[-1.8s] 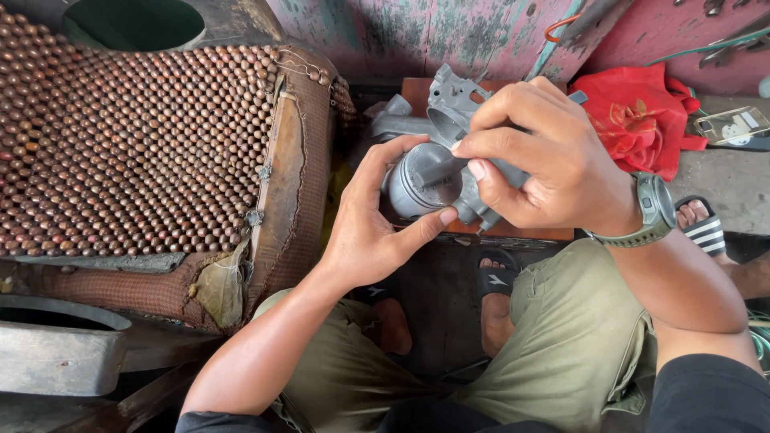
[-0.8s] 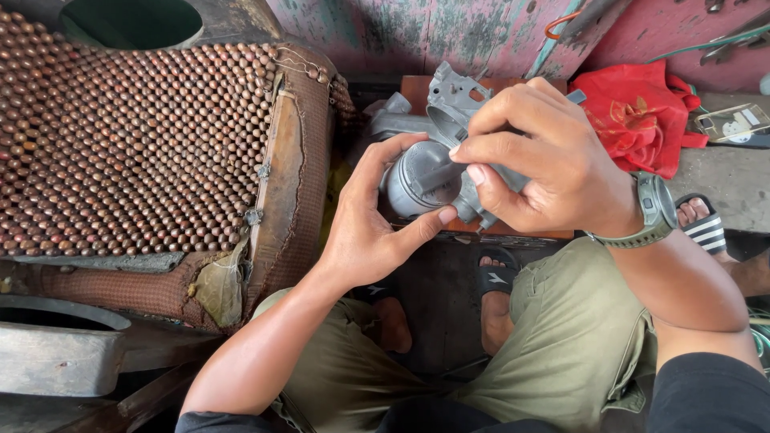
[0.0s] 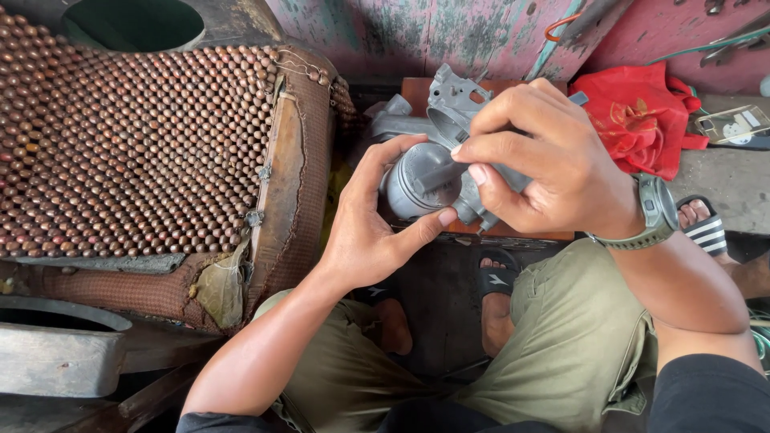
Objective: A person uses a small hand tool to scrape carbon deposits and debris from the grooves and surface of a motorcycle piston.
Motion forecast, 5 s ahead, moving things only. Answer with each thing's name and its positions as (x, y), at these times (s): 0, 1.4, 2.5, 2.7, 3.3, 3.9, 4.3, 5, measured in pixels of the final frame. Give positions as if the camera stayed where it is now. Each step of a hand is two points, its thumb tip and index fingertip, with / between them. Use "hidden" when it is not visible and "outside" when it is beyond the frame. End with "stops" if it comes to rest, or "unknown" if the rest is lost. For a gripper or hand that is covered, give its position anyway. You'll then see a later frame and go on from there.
gray metal piston: (421, 182) (419, 180) (413, 176) (407, 172) stops
small gray brush: (454, 170) (457, 160) (454, 170) (458, 150) (459, 154) (455, 165) (458, 155) (457, 163)
left hand: (448, 213)/(423, 143) (446, 209)/(419, 139) (439, 201)/(408, 136) (427, 198)/(401, 133) (423, 202)/(408, 133) stops
right hand: (475, 157)/(463, 154) (481, 148)/(465, 144) (477, 161)/(462, 155) (479, 142)/(463, 136) (483, 145)/(466, 138) (478, 151)/(463, 146) (479, 146)/(463, 140) (477, 153)/(462, 147)

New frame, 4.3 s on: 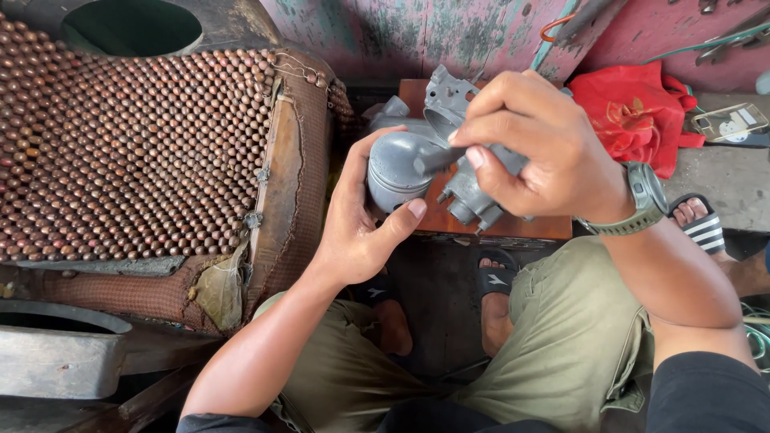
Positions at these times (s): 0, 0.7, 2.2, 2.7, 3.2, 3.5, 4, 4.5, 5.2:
left hand: (417, 202)/(402, 134) (416, 203)/(401, 134) (417, 204)/(404, 135) (416, 202)/(401, 135) (416, 203)/(400, 135) (416, 207)/(403, 136) (413, 209)/(403, 135) (434, 212)/(394, 135) (427, 205)/(395, 131)

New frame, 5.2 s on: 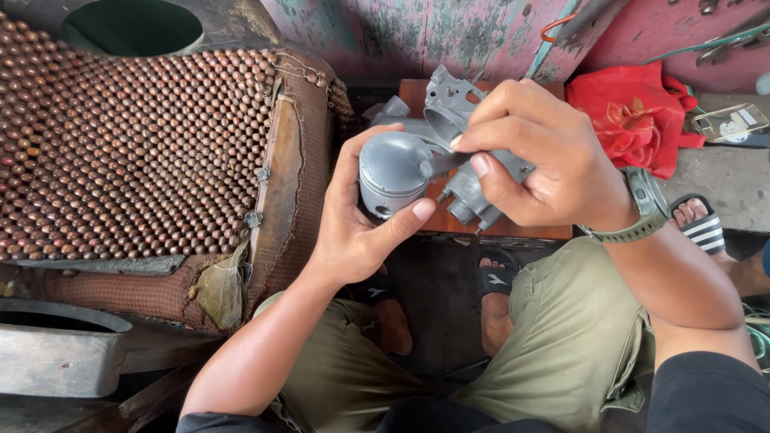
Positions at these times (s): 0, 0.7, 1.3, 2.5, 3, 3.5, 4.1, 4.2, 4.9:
gray metal piston: (395, 174) (391, 177) (392, 177) (392, 177) (391, 178) (394, 184) (392, 183) (394, 184) (403, 191)
small gray brush: (455, 159) (450, 161) (450, 149) (447, 164) (443, 173) (451, 154) (445, 173) (448, 165) (451, 157)
left hand: (426, 203)/(395, 130) (426, 202)/(398, 132) (429, 201)/(388, 140) (429, 200)/(398, 133) (432, 202)/(399, 137) (432, 209)/(402, 141) (433, 211)/(404, 143) (433, 211)/(405, 143) (439, 218)/(413, 152)
right hand: (477, 151)/(459, 145) (471, 156)/(453, 146) (470, 142)/(453, 138) (467, 159)/(449, 149) (464, 165)/(450, 158) (469, 146)/(455, 141) (470, 163)/(452, 157) (470, 155)/(452, 151) (472, 145)/(455, 143)

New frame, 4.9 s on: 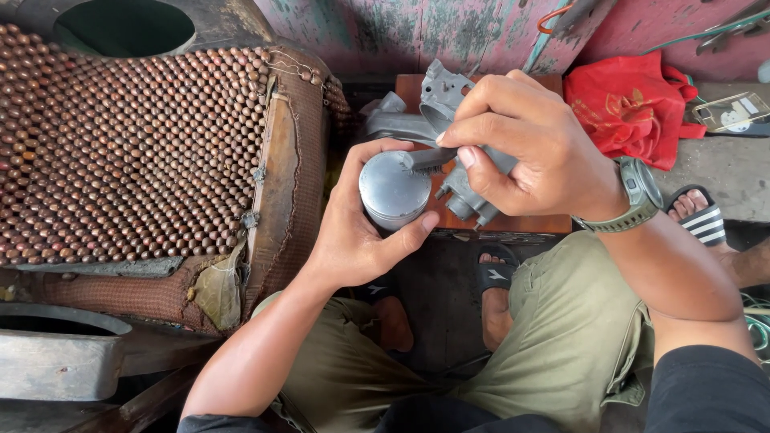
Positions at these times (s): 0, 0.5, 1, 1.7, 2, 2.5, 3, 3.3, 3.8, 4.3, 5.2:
gray metal piston: (395, 190) (417, 201) (409, 189) (397, 186) (418, 200) (413, 194) (417, 194) (413, 189) (389, 170) (391, 168) (402, 175)
small gray brush: (443, 155) (435, 166) (432, 187) (442, 153) (434, 161) (430, 180) (434, 174) (438, 156) (442, 140) (433, 170) (441, 141)
left hand: (432, 217)/(405, 150) (445, 226)/(428, 159) (441, 212)/(421, 148) (434, 210)/(410, 142) (446, 226)/(432, 153) (444, 220)/(406, 157) (444, 221)/(424, 153) (443, 214)/(415, 150) (424, 192)/(381, 130) (425, 192)/(384, 129) (432, 203)/(397, 133)
right hand: (463, 142)/(446, 141) (457, 152)/(439, 155) (453, 173)/(435, 176) (464, 143)/(445, 141) (457, 146)/(442, 151) (455, 166)/(436, 170) (460, 155)/(441, 162) (464, 140)/(447, 144) (467, 130)/(450, 130) (459, 153)/(441, 158) (466, 131)/(447, 130)

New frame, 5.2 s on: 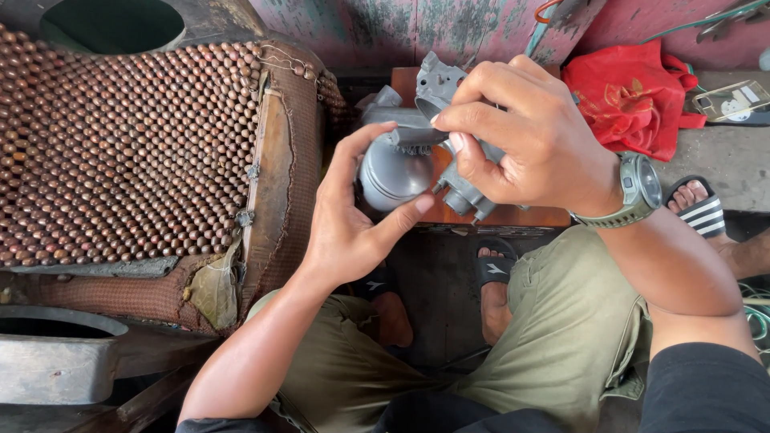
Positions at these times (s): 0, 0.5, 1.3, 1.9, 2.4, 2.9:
gray metal piston: (395, 172) (390, 167) (409, 181) (413, 188) (413, 189) (399, 173)
small gray brush: (433, 136) (428, 163) (427, 163) (426, 151) (429, 148) (428, 164)
left hand: (426, 200)/(389, 129) (418, 189)/(384, 125) (437, 207)/(410, 141) (441, 214)/(416, 145) (441, 217)/(416, 145) (428, 200)/(397, 133)
right hand: (459, 125)/(440, 124) (451, 149)/(433, 152) (448, 146)/(433, 150) (451, 137)/(434, 140) (454, 134)/(437, 136) (449, 148)/(435, 152)

